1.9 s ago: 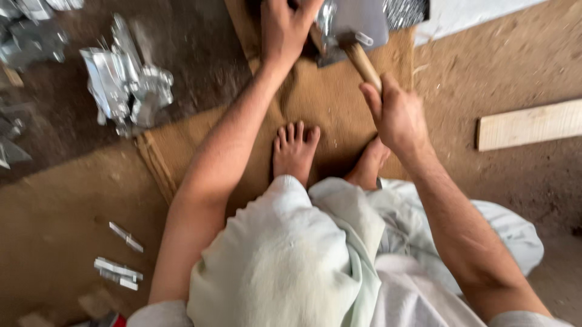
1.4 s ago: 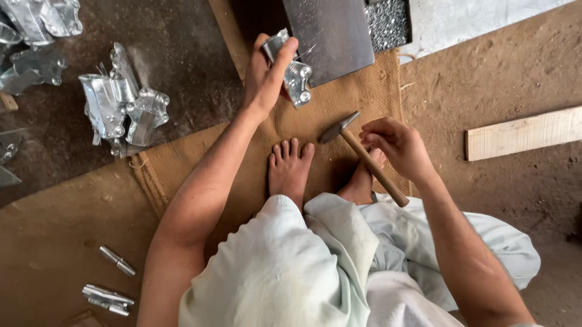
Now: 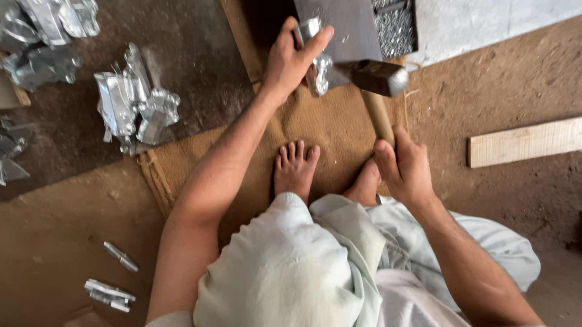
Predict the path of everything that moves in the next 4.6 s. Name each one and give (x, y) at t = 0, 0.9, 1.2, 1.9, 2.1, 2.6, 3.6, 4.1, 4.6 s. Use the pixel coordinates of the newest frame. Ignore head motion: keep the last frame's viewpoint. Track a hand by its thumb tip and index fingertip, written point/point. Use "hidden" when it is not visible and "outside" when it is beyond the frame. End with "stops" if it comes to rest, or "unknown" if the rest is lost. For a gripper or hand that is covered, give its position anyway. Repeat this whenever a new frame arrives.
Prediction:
wooden-handled hammer: (377, 107) (381, 125) (371, 167) (342, 153) stops
shiny metal bracket: (316, 56) (317, 50) outside hidden hidden hidden hidden hidden hidden
shiny metal bracket: (115, 104) (115, 104) (115, 104) (131, 85) (165, 74) (169, 81) (309, 142) (311, 146) (316, 137)
left hand: (327, 37)/(313, 36) (331, 12)/(315, 28) outside (149, 99)/(121, 93) (179, 91)/(151, 75) (190, 105)/(179, 88) (321, 165)/(303, 136) (319, 160)/(303, 142) (324, 147)/(306, 129)
right hand: (374, 136)/(382, 144) (370, 142)/(377, 141) (377, 161)/(373, 156) (343, 132)/(341, 124) (338, 110)/(336, 104) (320, 94)/(324, 85) (326, 150)/(323, 135) (324, 153)/(324, 141) (339, 157)/(348, 131)

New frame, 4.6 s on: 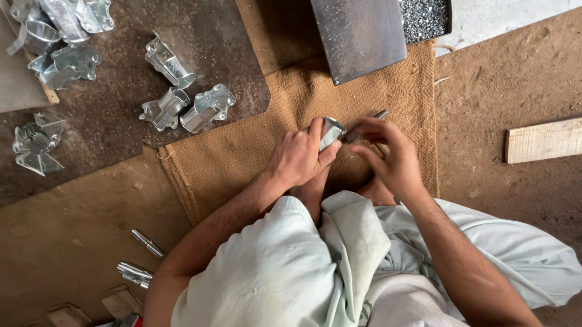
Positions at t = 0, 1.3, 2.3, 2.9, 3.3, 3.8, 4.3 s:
wooden-handled hammer: (373, 127) (371, 131) (364, 117) (385, 116) (367, 144) (353, 154) (353, 154)
shiny metal bracket: (330, 134) (327, 88) (328, 87) (328, 84) (312, 128) (306, 120) (307, 123)
left hand: (339, 143)/(321, 123) (343, 92)/(324, 72) (342, 92)/(323, 78) (342, 89)/(321, 67) (325, 121)/(315, 107) (306, 111)/(307, 111) (312, 114)/(307, 113)
right hand: (355, 154)/(365, 126) (391, 153)/(401, 155) (384, 135)/(401, 134) (393, 143)/(405, 149) (386, 149)/(386, 151) (350, 79)/(360, 74) (331, 125)/(331, 118)

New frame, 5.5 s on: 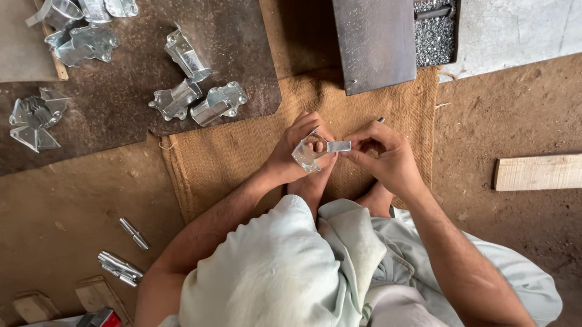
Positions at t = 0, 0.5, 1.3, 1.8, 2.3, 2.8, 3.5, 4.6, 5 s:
wooden-handled hammer: (376, 145) (380, 152) (402, 140) (386, 112) (426, 136) (392, 156) (415, 156) stops
shiny metal bracket: (313, 151) (320, 84) (328, 82) (328, 82) (332, 78) (314, 78) (324, 119) (335, 53) (349, 48)
left hand: (335, 155)/(328, 144) (340, 95)/(334, 85) (337, 93)/(333, 86) (335, 92)/(336, 82) (342, 93)/(337, 60) (335, 101)/(323, 74) (308, 130)/(321, 126) (335, 79)/(332, 29) (344, 77)/(345, 29)
right hand: (348, 153)/(349, 139) (396, 175)/(413, 174) (396, 166)/(402, 168) (395, 154)/(402, 161) (415, 166)/(421, 168) (388, 167)/(396, 175) (342, 149)/(348, 117) (384, 104)/(388, 100) (359, 98)/(385, 75)

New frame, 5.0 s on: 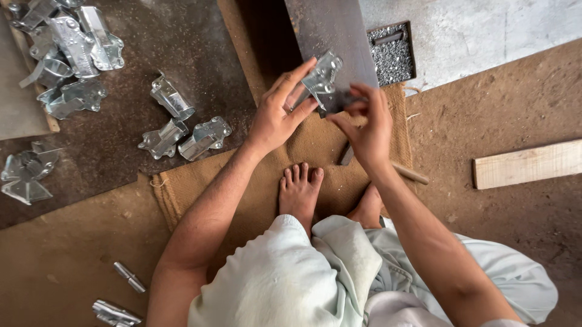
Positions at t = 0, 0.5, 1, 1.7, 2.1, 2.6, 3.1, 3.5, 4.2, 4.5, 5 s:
wooden-handled hammer: (393, 166) (372, 157) (376, 140) (411, 124) (382, 153) (371, 160) (370, 166) (375, 168) (357, 149) stops
shiny metal bracket: (318, 78) (322, 87) (326, 90) (334, 86) (334, 88) (324, 99) (322, 88) (324, 99) (299, 84) (293, 81) (313, 89)
left hand: (318, 102)/(313, 63) (323, 105)/(321, 69) (324, 109)/(324, 74) (331, 108)/(335, 72) (331, 108)/(338, 66) (320, 116)/(322, 82) (320, 107)/(317, 69) (321, 115)/(320, 78) (298, 105)/(288, 70) (294, 104)/(282, 69) (312, 109)/(306, 74)
right hand: (334, 119)/(354, 97) (381, 169)/(400, 164) (387, 177)/(390, 191) (396, 158)/(400, 158) (377, 166)/(386, 168) (367, 155)/(371, 153) (344, 108)/(361, 95) (381, 187)/(392, 183) (335, 91)/(346, 79) (338, 80)/(345, 81) (360, 87)/(371, 84)

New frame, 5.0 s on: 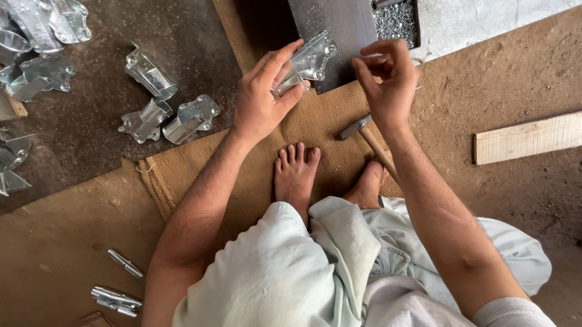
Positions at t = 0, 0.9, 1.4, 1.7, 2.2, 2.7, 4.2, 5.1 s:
wooden-handled hammer: (374, 145) (382, 142) (371, 94) (417, 105) (376, 157) (369, 160) (365, 151) (364, 95)
shiny metal bracket: (308, 62) (318, 68) (323, 71) (327, 70) (314, 82) (243, 102) (306, 35) (311, 38)
left hand: (307, 84)/(299, 43) (318, 88)/(315, 48) (321, 93)/(320, 50) (323, 89)/(323, 49) (320, 96)/(305, 55) (217, 68)/(238, 73) (296, 11)/(299, 20) (320, 15)/(307, 17)
right hand: (359, 57)/(372, 54) (385, 174)/(387, 182) (376, 133)/(386, 141) (397, 143)/(409, 147) (377, 168)/(383, 176) (368, 36)/(368, 27) (364, 156)/(386, 153) (374, 130)/(382, 140)

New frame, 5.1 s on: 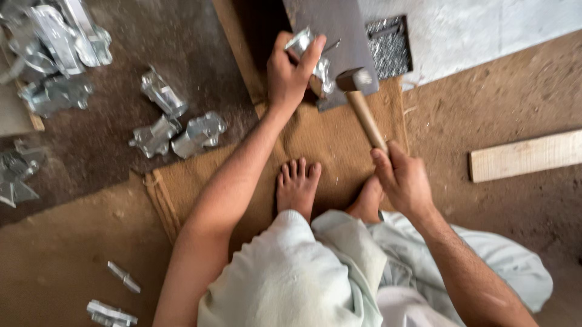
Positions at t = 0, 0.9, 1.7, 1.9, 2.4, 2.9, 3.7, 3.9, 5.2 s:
wooden-handled hammer: (364, 113) (355, 164) (355, 164) (355, 164) (367, 166) (356, 113) (434, 162) (374, 129) (363, 169)
shiny metal bracket: (314, 64) (300, 101) (292, 83) (305, 79) (311, 84) (313, 83) (316, 84) (318, 81) hidden
shiny metal bracket: (198, 134) (198, 134) (198, 134) (198, 134) (198, 134) (198, 134) (198, 134) (198, 134) (230, 120)
left hand: (323, 44)/(310, 45) (293, 75)/(290, 83) (284, 56)/(284, 65) (300, 51)/(296, 62) (311, 59)/(303, 68) (323, 56)/(305, 69) (319, 60)/(304, 72) (326, 32)/(308, 47) (239, 138)/(216, 104)
right hand: (373, 147)/(381, 157) (387, 176)/(382, 172) (317, 82)/(329, 82) (366, 95)/(367, 102) (376, 189)/(379, 199) (371, 150)/(380, 159) (370, 157)/(374, 158) (361, 151)/(372, 157) (325, 114)/(329, 105)

